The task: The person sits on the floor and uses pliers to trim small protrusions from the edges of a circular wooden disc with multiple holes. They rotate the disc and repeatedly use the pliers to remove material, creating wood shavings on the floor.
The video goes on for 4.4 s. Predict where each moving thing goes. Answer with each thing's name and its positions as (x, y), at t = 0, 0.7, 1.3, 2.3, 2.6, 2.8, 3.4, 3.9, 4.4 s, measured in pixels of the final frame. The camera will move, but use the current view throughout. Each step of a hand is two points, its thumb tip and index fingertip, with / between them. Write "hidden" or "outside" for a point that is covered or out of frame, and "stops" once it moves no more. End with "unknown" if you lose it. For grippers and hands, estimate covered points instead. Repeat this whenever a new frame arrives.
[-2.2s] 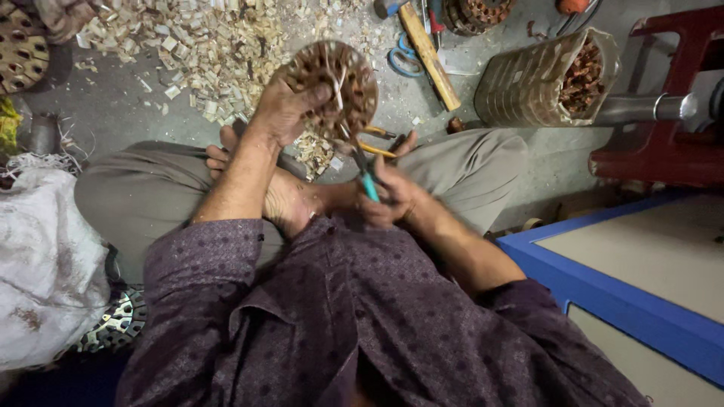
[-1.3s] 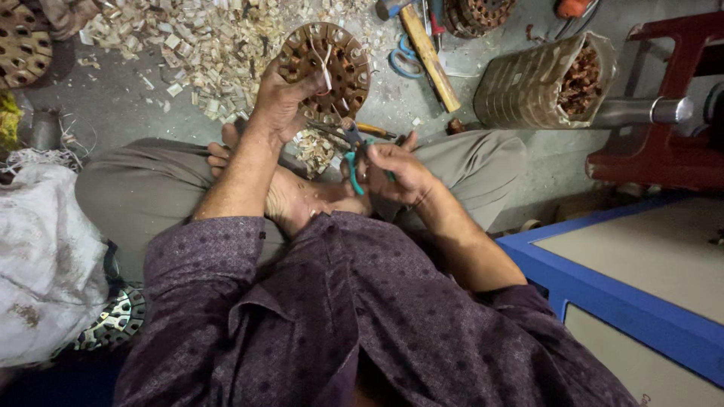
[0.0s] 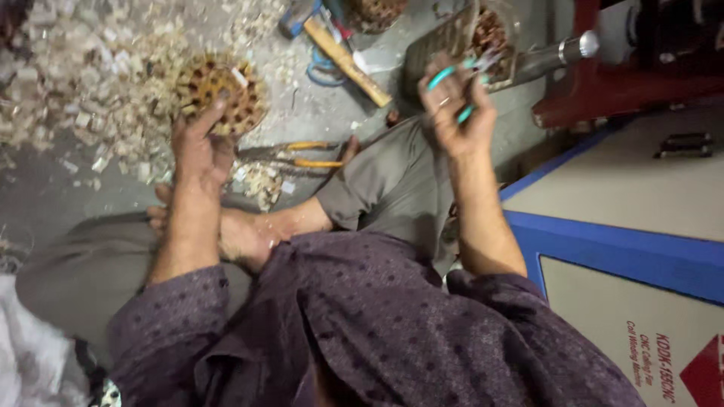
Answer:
round brown perforated disc: (222, 96) (224, 102) (220, 99) (225, 90) (223, 87) (219, 93) (225, 99) (239, 94) (260, 109)
teal-handled pliers: (464, 79) (320, 147) (318, 141) (311, 132) (309, 132) (311, 138) (308, 144) (306, 151) (307, 159)
left hand: (222, 106)/(204, 79) (231, 100)/(216, 85) (229, 100)/(208, 83) (235, 96)/(213, 80) (235, 94)/(211, 82) (230, 88)/(203, 64) (231, 99)/(215, 87) (237, 101)/(227, 86) (249, 114)/(239, 91)
right hand: (481, 76)/(453, 65) (321, 158)/(316, 167) (318, 156)/(318, 161) (313, 148)/(311, 156) (312, 147)/(312, 154) (309, 148)/(313, 147) (307, 157)/(316, 165) (312, 149)/(318, 176) (323, 151)/(312, 182)

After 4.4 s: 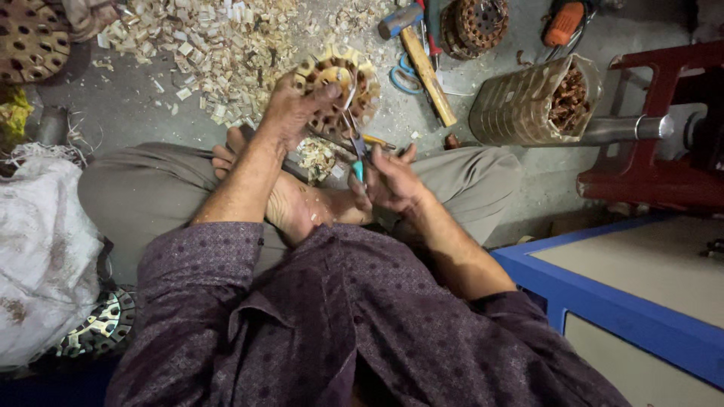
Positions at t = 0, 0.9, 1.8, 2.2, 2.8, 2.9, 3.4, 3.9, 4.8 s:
round brown perforated disc: (336, 93) (328, 78) (305, 75) (318, 88) (314, 66) (308, 66) (310, 66) (316, 65) (323, 71)
teal-handled pliers: (359, 153) (405, 141) (389, 99) (404, 92) stops
yellow-handled pliers: (348, 141) (348, 141) (348, 141) (348, 141) (348, 141) (348, 141) (340, 123) (354, 103) (349, 107)
left hand: (330, 93)/(320, 70) (336, 84)/(321, 61) (317, 83)/(296, 55) (311, 74)/(308, 45) (317, 80)/(299, 56) (314, 81)/(299, 58) (314, 81)/(303, 56) (312, 81)/(311, 54) (319, 84)/(319, 61)
right hand: (380, 149)/(359, 175) (403, 147)/(404, 152) (384, 120)/(397, 107) (402, 95)/(383, 80) (369, 113)/(368, 103) (352, 136)/(359, 123) (347, 136)/(352, 131) (358, 124)/(355, 119) (339, 133)/(355, 120)

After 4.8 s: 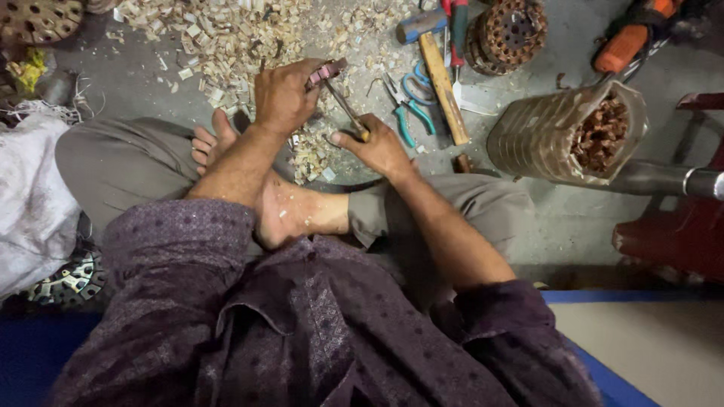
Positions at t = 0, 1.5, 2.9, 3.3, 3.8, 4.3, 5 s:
yellow-handled pliers: (351, 114) (356, 99) (347, 108) (349, 99) (353, 112) (347, 116) (346, 113)
right hand: (337, 139)/(360, 128) (344, 114)/(371, 114) (332, 126)/(351, 125) (336, 118)/(362, 120) (354, 135)/(352, 122) (349, 135)/(353, 125) (330, 134)/(353, 132)

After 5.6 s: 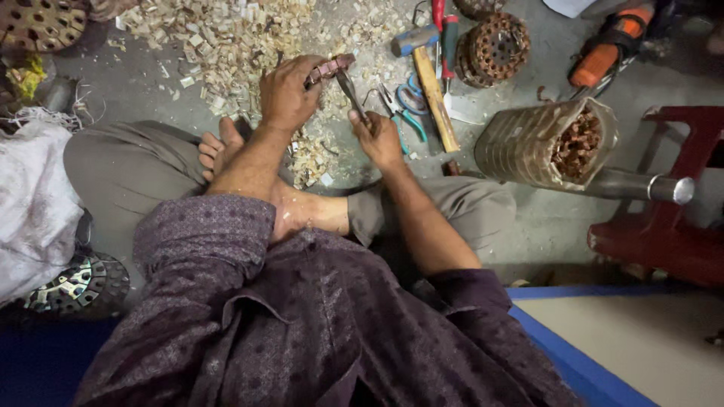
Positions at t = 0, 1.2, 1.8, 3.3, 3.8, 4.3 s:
left hand: (322, 84)/(321, 60) (316, 84)/(323, 57) (327, 83)/(311, 47) (326, 89)/(322, 68) (328, 84)/(326, 59) (322, 84)/(321, 57)
right hand: (350, 116)/(363, 128) (333, 126)/(351, 123) (342, 122)/(366, 123) (349, 129)/(359, 118) (337, 121)/(357, 122) (347, 122)/(361, 129)

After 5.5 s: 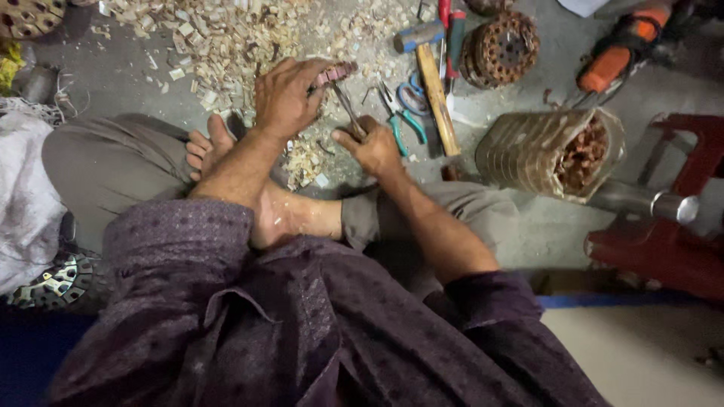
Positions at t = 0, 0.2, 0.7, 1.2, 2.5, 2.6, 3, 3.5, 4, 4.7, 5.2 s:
left hand: (321, 93)/(327, 62) (321, 90)/(323, 65) (325, 90)/(324, 61) (326, 92)/(323, 64) (322, 92)/(326, 62) (321, 89)/(325, 59) (319, 87)/(314, 62) (320, 85)/(311, 64) (321, 93)/(320, 68) (324, 89)/(324, 62) (323, 90)/(321, 62)
right hand: (336, 136)/(356, 131) (342, 124)/(361, 124) (354, 130)/(360, 132) (352, 145)/(350, 127) (341, 128)/(361, 126) (341, 126)/(360, 126) (343, 121)/(365, 119) (349, 135)/(352, 135) (349, 129)/(357, 121) (342, 124)/(361, 122) (351, 133)/(351, 132)

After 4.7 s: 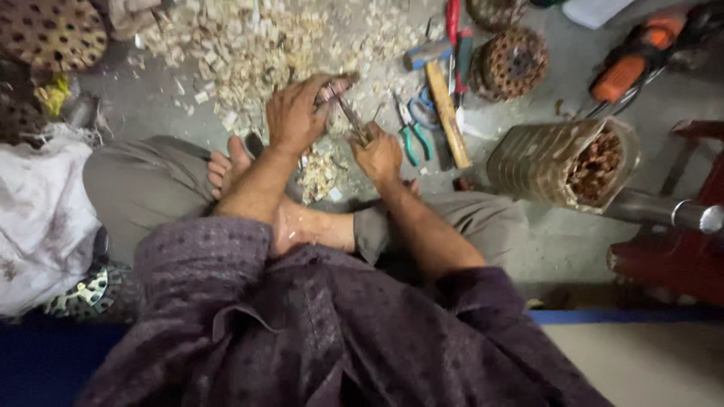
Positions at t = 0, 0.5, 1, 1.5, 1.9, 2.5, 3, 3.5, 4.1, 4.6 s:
right hand: (347, 137)/(365, 135) (355, 146)/(356, 145) (353, 144)/(358, 137) (342, 146)/(359, 145) (349, 137)/(369, 137) (357, 153)/(356, 142) (355, 146)/(364, 135) (348, 147)/(367, 143) (355, 140)/(372, 146) (356, 153)/(355, 143)

